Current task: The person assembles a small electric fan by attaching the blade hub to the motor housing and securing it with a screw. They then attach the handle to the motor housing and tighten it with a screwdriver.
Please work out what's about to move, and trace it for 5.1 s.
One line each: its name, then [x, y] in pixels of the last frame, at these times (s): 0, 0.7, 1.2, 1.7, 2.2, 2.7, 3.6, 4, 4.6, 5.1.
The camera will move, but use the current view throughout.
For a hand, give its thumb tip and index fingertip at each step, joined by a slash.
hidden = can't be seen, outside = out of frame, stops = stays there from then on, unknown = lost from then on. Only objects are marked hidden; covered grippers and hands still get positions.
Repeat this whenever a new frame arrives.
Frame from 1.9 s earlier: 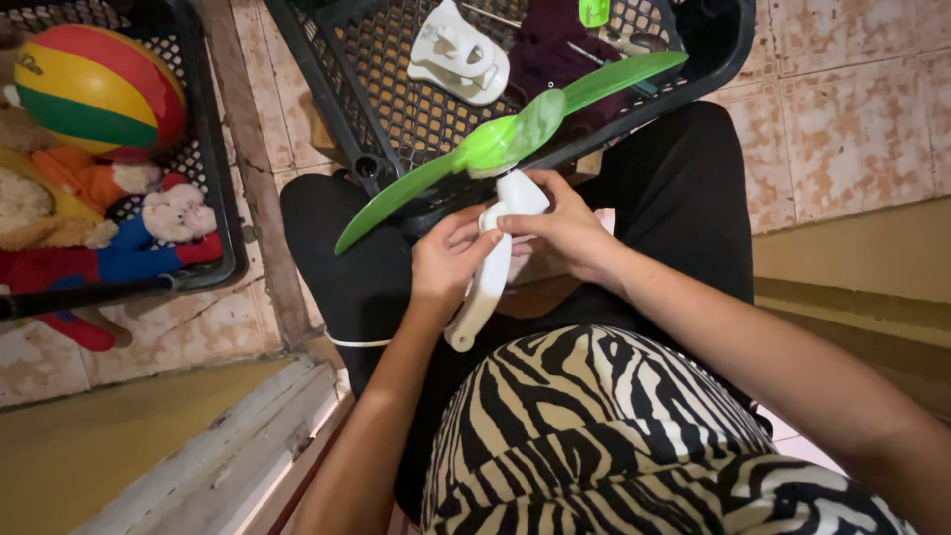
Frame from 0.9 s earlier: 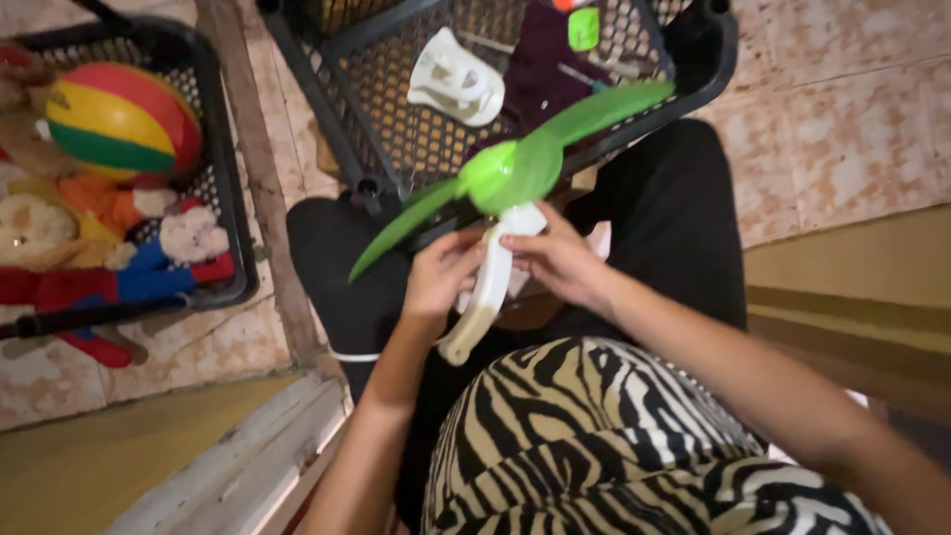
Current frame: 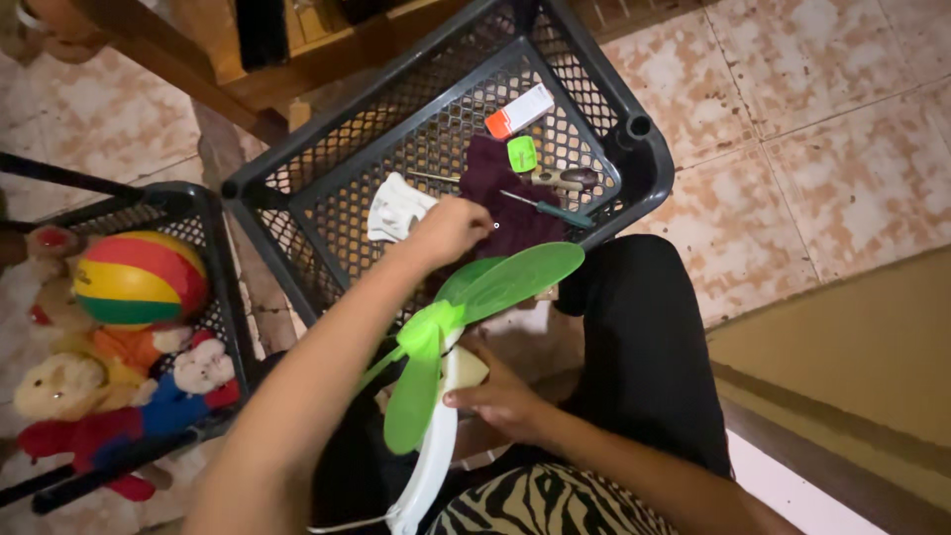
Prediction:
small fan with green blades and white handle: [443, 348] [445, 346] [428, 351] [443, 343] [441, 347] [441, 345] [408, 313] [397, 309] [389, 310] [379, 313]
teal-handled screwdriver: [547, 208] [547, 208] [547, 208] [547, 208] [547, 208] [547, 208] [547, 208] [534, 217] [544, 206] [423, 388]
left hand: [486, 232]/[491, 227] [501, 222]/[502, 224] [314, 524]/[323, 500] [420, 378]/[422, 371] [426, 385]/[436, 376] [422, 387]/[433, 380] [402, 372]/[423, 373] [391, 369]/[414, 365] [384, 371]/[409, 368] [369, 366]/[400, 363]
right hand: [451, 400]/[449, 340] [448, 403]/[443, 344] [439, 399]/[435, 349] [445, 391]/[442, 344] [441, 398]/[437, 345] [441, 396]/[440, 340] [429, 374]/[438, 327] [546, 236]/[555, 199] [557, 223]/[562, 203] [438, 407]/[433, 384]

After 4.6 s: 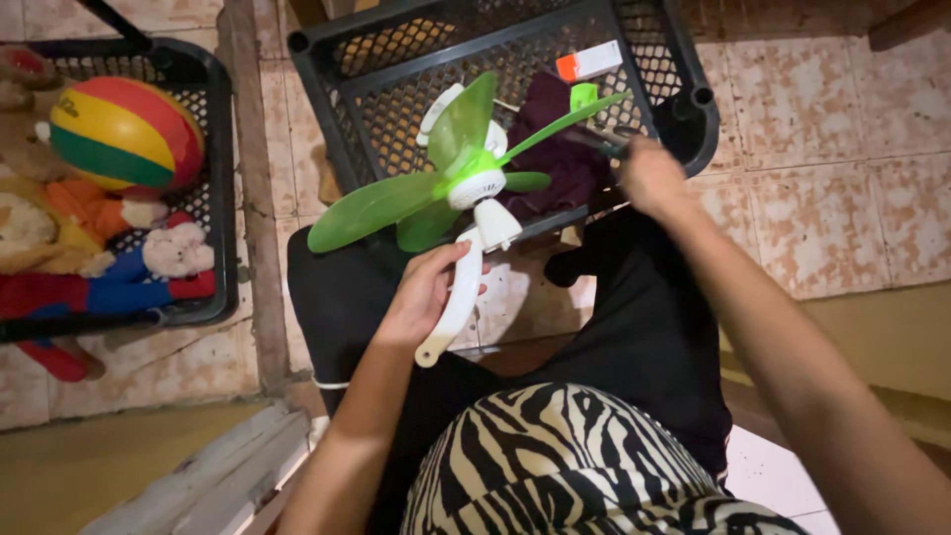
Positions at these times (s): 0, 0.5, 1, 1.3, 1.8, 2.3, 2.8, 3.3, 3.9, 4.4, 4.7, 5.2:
small fan with green blades and white handle: [477, 189] [473, 186] [471, 193] [473, 197] [490, 201] [497, 202] [499, 218] stops
teal-handled screwdriver: [612, 144] [534, 248] [511, 251] [508, 250] [496, 252] [514, 262] [530, 271] [524, 262] [523, 271] [528, 264] [526, 273] [525, 272]
left hand: [460, 247]/[477, 253] [451, 236]/[475, 244] [453, 238]/[472, 257] [457, 242]/[474, 260] [475, 251]/[481, 260] [477, 248]/[486, 257] [488, 262]/[498, 261] [486, 255]/[486, 263] [483, 256]/[486, 261] [491, 269]/[494, 266] [495, 275]/[489, 265] [500, 287]/[486, 268]
right hand: [624, 161]/[631, 145] [553, 263]/[556, 238] [531, 269]/[532, 241] [529, 270]/[527, 238] [540, 263]/[554, 253] [555, 281]/[562, 252] [557, 282]/[563, 243] [543, 273]/[550, 278] [560, 288]/[576, 272] [528, 258]/[544, 255] [572, 285]/[576, 263] [531, 264]/[536, 289]

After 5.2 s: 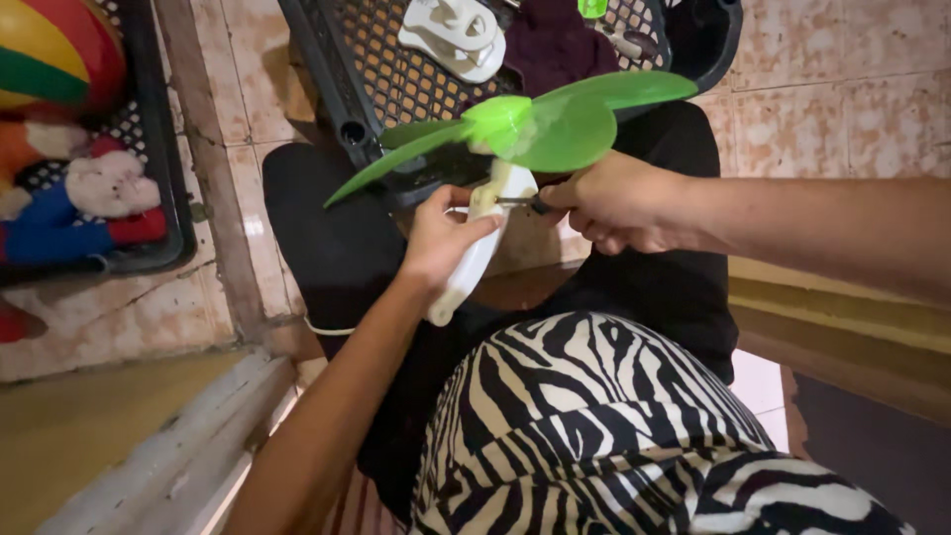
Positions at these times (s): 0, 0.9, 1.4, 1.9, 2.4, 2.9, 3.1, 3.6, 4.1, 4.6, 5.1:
small fan with green blades and white handle: [502, 143] [501, 126] [501, 119] [515, 153] [517, 151] [515, 156] [508, 156] [506, 158] [500, 147] [499, 152] [500, 155]
teal-handled screwdriver: [538, 202] [537, 193] [526, 187] [546, 217] [556, 221] [546, 216] [548, 220] [547, 216] [546, 211] hidden hidden
left hand: [500, 223]/[482, 202] [497, 213]/[501, 195] [493, 200]/[493, 187] [506, 221]/[500, 202] [509, 223]/[496, 199] [512, 227]/[495, 206] [507, 227]/[495, 208] [504, 231]/[491, 211] [503, 220]/[495, 203] stops
right hand: [544, 193]/[548, 221] [552, 211]/[555, 186] [560, 201]/[562, 184] [575, 237]/[563, 231] [573, 240]/[565, 213] [569, 230]/[559, 211] [602, 242]/[579, 208] [566, 214]/[561, 236] [606, 234]/[579, 199] [560, 217]/[554, 229] [582, 250]/[569, 225]

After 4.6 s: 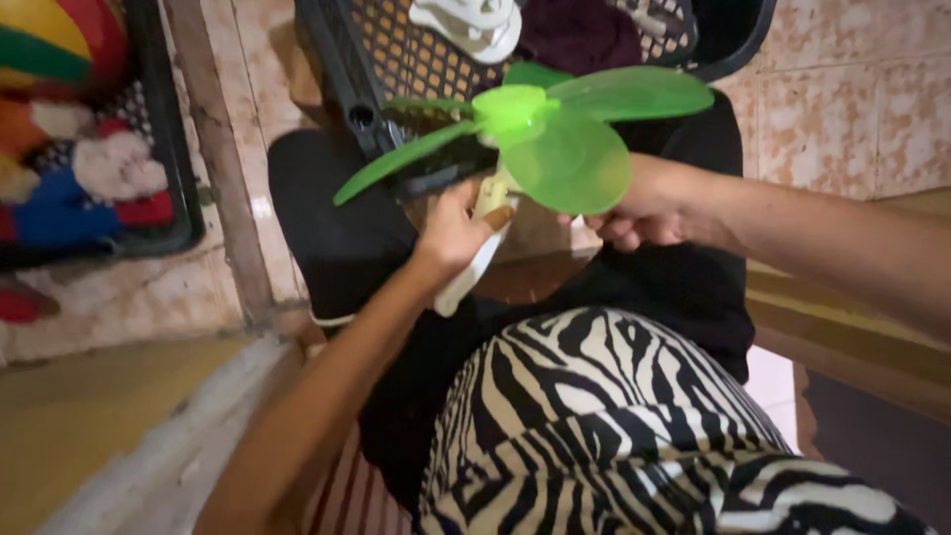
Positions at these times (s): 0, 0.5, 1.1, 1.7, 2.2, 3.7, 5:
small fan with green blades and white handle: [510, 135] [510, 139] [499, 134] [505, 144] [499, 135] [497, 111] [615, 99]
teal-handled screwdriver: hidden hidden [514, 191] hidden hidden [552, 201] hidden
left hand: [512, 212]/[503, 188] [507, 211]/[500, 185] [502, 207]/[495, 189] [505, 221]/[498, 194] [505, 208]/[499, 193] [471, 192]/[465, 154] [564, 179]/[541, 128]
right hand: [571, 205]/[564, 217] [592, 240]/[580, 213] [562, 210]/[571, 208] [583, 236]/[577, 222] [580, 210]/[576, 203] [564, 203]/[569, 225] [572, 184]/[553, 181]

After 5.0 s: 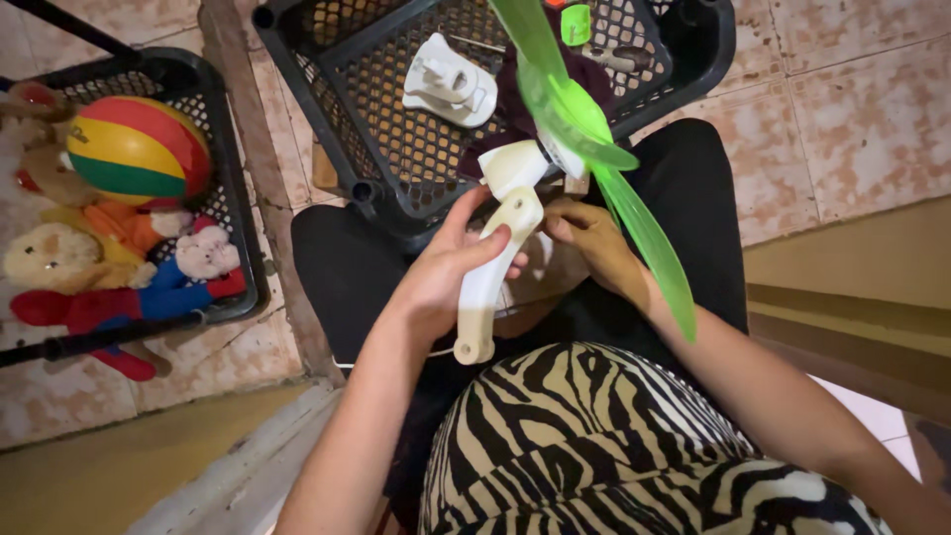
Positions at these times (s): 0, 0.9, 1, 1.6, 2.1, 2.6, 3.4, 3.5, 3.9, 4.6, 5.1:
small fan with green blades and white handle: [553, 152] [464, 135] [442, 145] [377, 193] [401, 191] [437, 160] [449, 161] [444, 160] [430, 162] [501, 171] [495, 170]
teal-handled screwdriver: hidden [554, 218] [546, 218] [565, 304] [575, 272] [567, 257] [536, 265] [537, 263] [541, 262] [568, 248] [569, 242]
left hand: [508, 229]/[500, 183] [445, 196]/[484, 211] [432, 212]/[482, 216] [387, 295]/[462, 292] [394, 278]/[479, 283] [425, 234]/[492, 248] [450, 226]/[486, 227] [444, 226]/[484, 228] [442, 221]/[487, 217] [479, 221]/[529, 249] [478, 220]/[523, 244]
right hand: [553, 224]/[540, 223] [532, 230]/[540, 216] [536, 237]/[546, 212] [562, 332]/[559, 286] [573, 305]/[571, 259] [567, 289]/[560, 256] [540, 281]/[535, 251] [544, 281]/[539, 248] [545, 281]/[550, 251] [572, 245]/[583, 260] [580, 235]/[577, 262]

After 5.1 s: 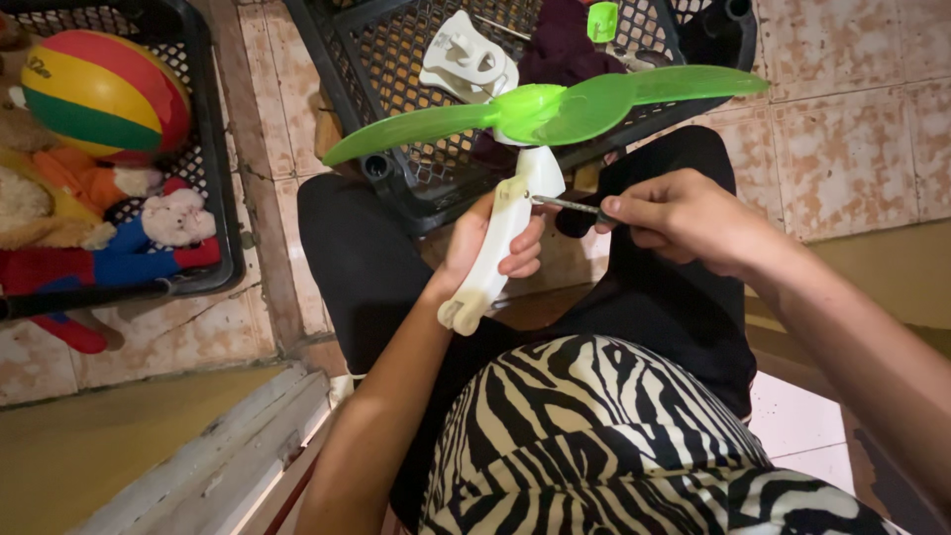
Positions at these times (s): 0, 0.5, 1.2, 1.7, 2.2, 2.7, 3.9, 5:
teal-handled screwdriver: [599, 211] [595, 211] [577, 218] [577, 215] [590, 219] stops
left hand: [506, 185]/[553, 210] [506, 187]/[555, 213] [501, 190]/[544, 219] [500, 192]/[528, 229] [501, 188]/[530, 226] [499, 189]/[526, 234] [491, 187]/[540, 205] [490, 188]/[544, 201]
right hand: [612, 203]/[604, 233] [606, 203]/[601, 231] [592, 236]/[598, 207] [587, 232]/[602, 216] [598, 215]/[588, 224] [590, 228]/[582, 222] [592, 219]/[579, 217] [593, 210]/[578, 242]

